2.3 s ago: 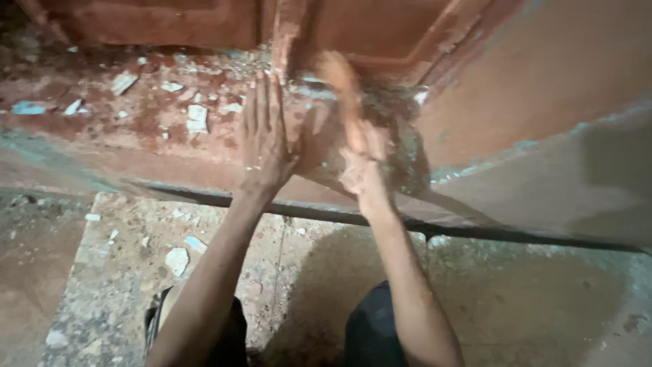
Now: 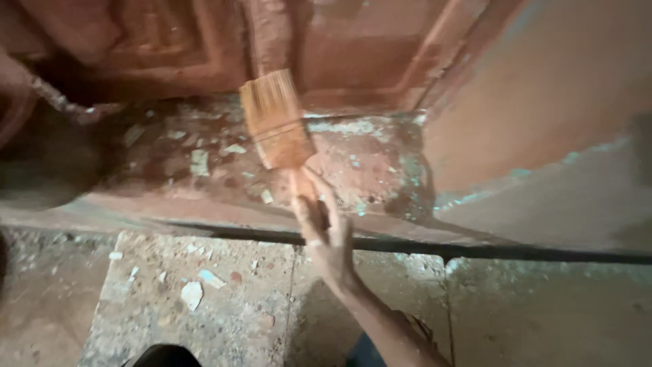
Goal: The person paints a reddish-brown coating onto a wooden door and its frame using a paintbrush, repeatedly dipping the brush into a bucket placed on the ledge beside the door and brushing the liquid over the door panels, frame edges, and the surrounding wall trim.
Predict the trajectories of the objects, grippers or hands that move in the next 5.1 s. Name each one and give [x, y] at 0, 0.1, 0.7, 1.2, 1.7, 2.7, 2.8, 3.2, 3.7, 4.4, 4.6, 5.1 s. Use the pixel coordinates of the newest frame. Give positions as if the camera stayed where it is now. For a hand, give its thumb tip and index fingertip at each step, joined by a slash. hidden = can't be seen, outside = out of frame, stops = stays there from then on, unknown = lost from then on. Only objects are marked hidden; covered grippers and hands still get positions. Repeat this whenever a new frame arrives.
wide orange paintbrush: [282, 146] [284, 146] [222, 135] [217, 141] [219, 104] [270, 136] [306, 140] [412, 114] [343, 135] [383, 118] [392, 116] [395, 127]
paint-stained bucket: [12, 100] [35, 132] [235, 118] [242, 114] [220, 111] [127, 118] stops
left hand: [63, 112]/[21, 103] [45, 172]/[11, 170] [230, 185]/[182, 153] [230, 178]/[190, 158] [206, 168]/[163, 152] [194, 169]/[106, 141] [266, 171]/[209, 133] [316, 172]/[277, 130] [304, 165]/[267, 133] [303, 140]/[287, 97] [298, 143]/[284, 95] [295, 150]/[280, 102]
right hand: [300, 203]/[307, 173] [304, 206]/[311, 176] [280, 158]/[268, 133] [226, 133]/[224, 128] [288, 69]/[281, 75] [294, 198]/[299, 156] [329, 196]/[330, 158] [405, 155]/[420, 124] [338, 172]/[353, 141] [384, 150]/[398, 133] [397, 146]/[408, 142] [378, 141]/[383, 142]

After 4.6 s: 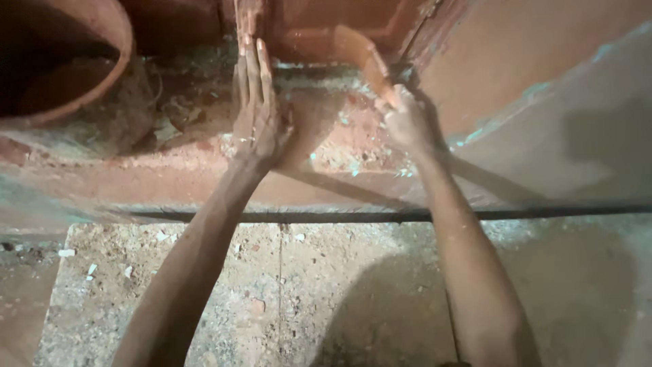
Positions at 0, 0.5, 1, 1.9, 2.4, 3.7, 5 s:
wide orange paintbrush: [375, 69] [379, 81] [271, 87] [252, 91] [259, 82] hidden [322, 55]
left hand: [276, 98]/[257, 30] [272, 104]/[253, 36] [270, 120]/[227, 51] [244, 125]/[201, 54] unknown
right hand: [383, 102]/[393, 99] [362, 97]/[367, 101] [291, 132]/[295, 125] [256, 111]/[257, 126] [264, 96]/[265, 112] [292, 61]/[292, 69] [322, 89]/[328, 88]

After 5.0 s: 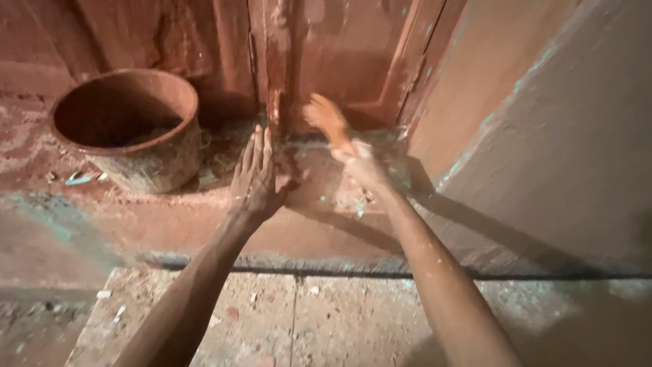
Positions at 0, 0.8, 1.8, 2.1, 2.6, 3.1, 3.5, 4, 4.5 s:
wide orange paintbrush: [333, 125] [311, 124] [369, 111] [390, 118] [353, 131] [319, 144] [338, 138] [331, 147] [385, 129]
left hand: [298, 183]/[265, 125] [292, 181]/[263, 125] [283, 168]/[251, 112] [293, 169]/[264, 111] [292, 181]/[262, 122] [285, 181]/[255, 126] [277, 182]/[247, 125] [283, 178]/[253, 124] [281, 181]/[255, 128]
right hand: [334, 149]/[339, 151] [322, 151]/[327, 151] [366, 144]/[365, 144] [378, 136]/[374, 158] [350, 157]/[353, 163] [315, 166]/[321, 165] [340, 169]/[345, 172] [339, 173]/[344, 176] [375, 156]/[380, 161]

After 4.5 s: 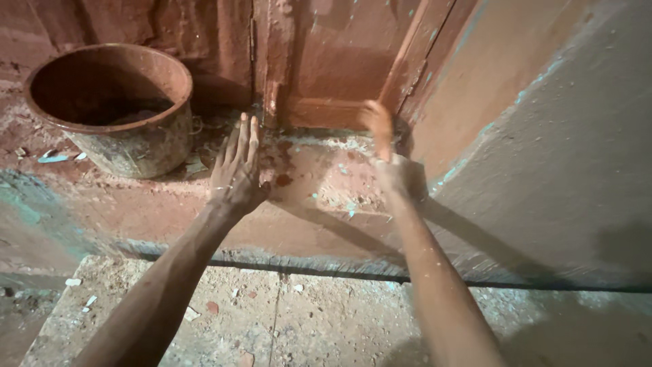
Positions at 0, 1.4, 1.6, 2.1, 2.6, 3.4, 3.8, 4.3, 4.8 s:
wide orange paintbrush: [381, 131] [284, 142] [355, 128] [300, 127] [408, 146] [336, 159] [275, 133] [289, 135] [298, 77]
left hand: [273, 174]/[250, 118] [275, 172]/[250, 117] [275, 180]/[254, 120] [284, 179]/[254, 118] [275, 170]/[236, 113] [261, 173]/[218, 115] [257, 174]/[217, 117] [259, 181]/[226, 120] [261, 178]/[227, 115]
right hand: [369, 157]/[374, 162] [300, 169]/[307, 171] [358, 162]/[360, 169] [305, 151]/[308, 142] [376, 159]/[387, 179] [340, 180]/[346, 179] [271, 158]/[279, 172] [288, 163]/[297, 181] [291, 116]/[311, 118]

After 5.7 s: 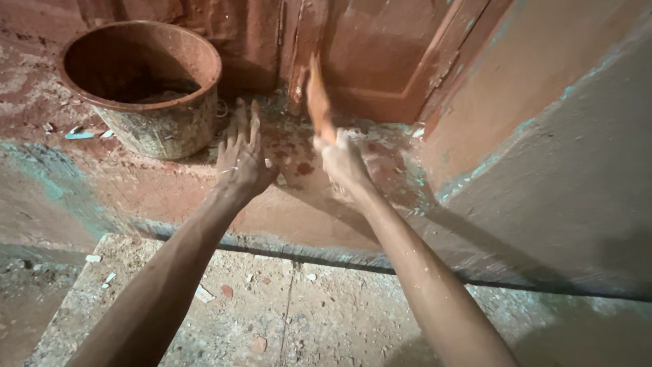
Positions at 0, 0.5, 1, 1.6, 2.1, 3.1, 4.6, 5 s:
wide orange paintbrush: [319, 102] [323, 126] [395, 124] [424, 125] [316, 139] [309, 132] [329, 125] [350, 128]
left hand: [277, 166]/[250, 100] [283, 164]/[260, 102] [282, 166]/[268, 101] [287, 167]/[270, 101] [291, 108]/[281, 46] [294, 156]/[271, 94] [292, 156]/[269, 92] [284, 161]/[261, 92]
right hand: [318, 140]/[330, 141] [342, 166]/[344, 165] [382, 149]/[388, 150] [404, 151]/[414, 155] [325, 149]/[324, 130] [316, 159]/[325, 161] [318, 146]/[321, 156] [354, 159]/[356, 162]

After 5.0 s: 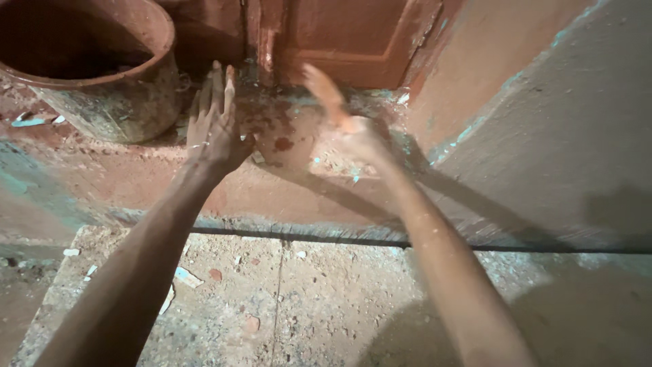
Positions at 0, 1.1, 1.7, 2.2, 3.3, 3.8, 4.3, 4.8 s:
wide orange paintbrush: [330, 97] [397, 97] [283, 95] [398, 102] [348, 97] [368, 88] [310, 90] [409, 88]
right hand: [336, 131]/[339, 134] [383, 122]/[391, 130] [291, 126]/[297, 125] [376, 123]/[382, 134] [335, 120]/[338, 124] [365, 120]/[367, 122] [311, 108]/[307, 121] [399, 113]/[396, 120]

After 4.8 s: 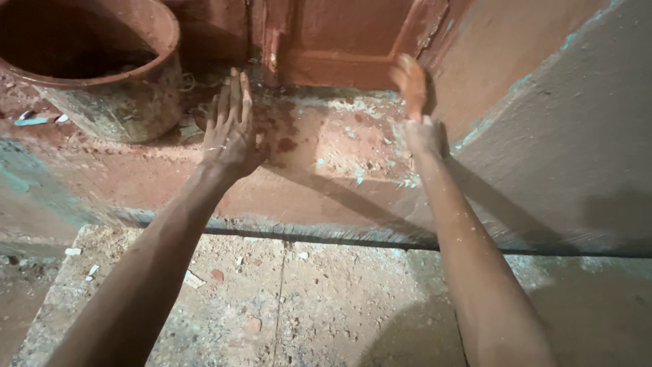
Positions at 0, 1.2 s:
wide orange paintbrush: [414, 90] [332, 102]
right hand: [403, 115]/[400, 122] [324, 118]/[329, 128]

